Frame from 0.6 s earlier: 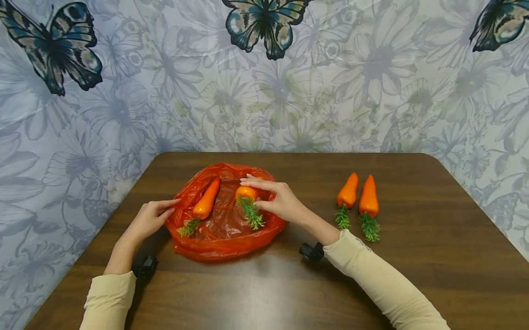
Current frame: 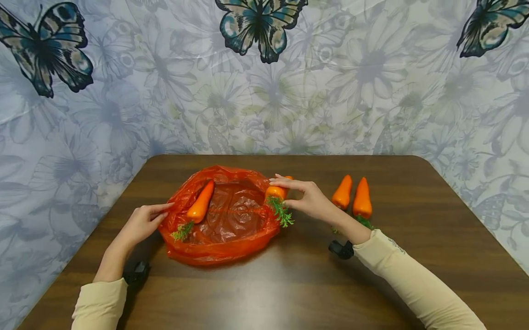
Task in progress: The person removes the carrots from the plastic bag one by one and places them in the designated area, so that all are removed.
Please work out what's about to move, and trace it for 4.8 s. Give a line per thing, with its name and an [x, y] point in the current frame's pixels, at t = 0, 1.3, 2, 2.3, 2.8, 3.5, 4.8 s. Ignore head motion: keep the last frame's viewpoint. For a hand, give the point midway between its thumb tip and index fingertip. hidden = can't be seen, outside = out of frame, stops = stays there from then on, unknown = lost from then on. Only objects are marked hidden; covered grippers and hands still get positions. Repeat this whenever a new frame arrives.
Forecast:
orange carrot with green leaves: [277, 192] [311, 201] [316, 196] [320, 194] stops
right hand: [276, 195] [307, 207] [313, 201] [316, 198] [320, 194] [263, 182] [183, 219]

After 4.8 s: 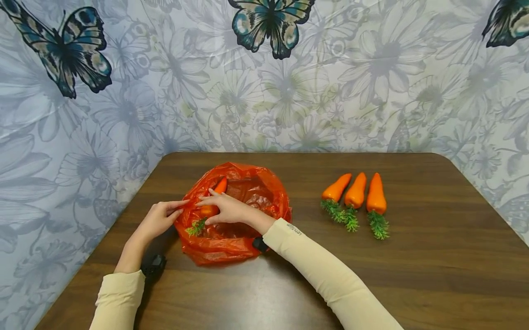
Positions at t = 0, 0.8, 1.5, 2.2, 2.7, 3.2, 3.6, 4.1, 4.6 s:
orange carrot with green leaves: [212, 203] [213, 203] [215, 204] [215, 201] [217, 198] [222, 194] [234, 189] [271, 179] [322, 174]
right hand: [199, 215] [200, 214] [202, 214] [205, 208] [208, 204] [214, 203] [226, 198] [266, 186] [319, 180]

